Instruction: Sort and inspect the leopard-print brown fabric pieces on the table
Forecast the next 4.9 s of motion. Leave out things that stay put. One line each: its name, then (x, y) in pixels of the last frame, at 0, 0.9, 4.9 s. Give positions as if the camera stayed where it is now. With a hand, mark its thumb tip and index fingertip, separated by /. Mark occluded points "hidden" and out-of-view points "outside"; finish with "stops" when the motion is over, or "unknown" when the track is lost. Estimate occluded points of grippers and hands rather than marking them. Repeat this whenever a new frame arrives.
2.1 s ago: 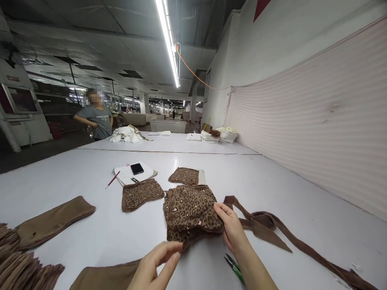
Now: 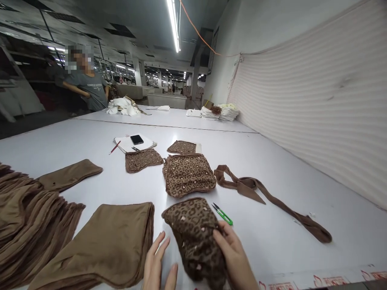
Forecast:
leopard-print fabric piece: (197, 238) (204, 248) (151, 179)
left hand: (169, 260)/(169, 238) (184, 269)/(178, 239) (153, 178)/(160, 178)
right hand: (214, 228)/(210, 224) (234, 247)/(226, 229) unknown

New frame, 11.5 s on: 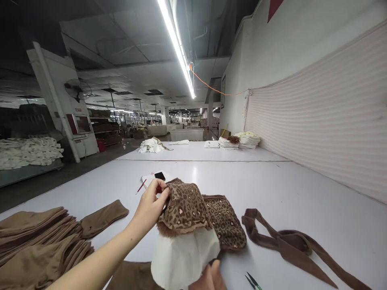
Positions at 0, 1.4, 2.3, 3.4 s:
leopard-print fabric piece: (183, 207) hidden (201, 184) (201, 184)
leopard-print fabric piece: hidden hidden (183, 190) outside
white paper sheet: (183, 256) (204, 177) (212, 192) hidden
right hand: (198, 264)/(188, 247) (207, 171)/(208, 172) (216, 180)/(217, 179) outside

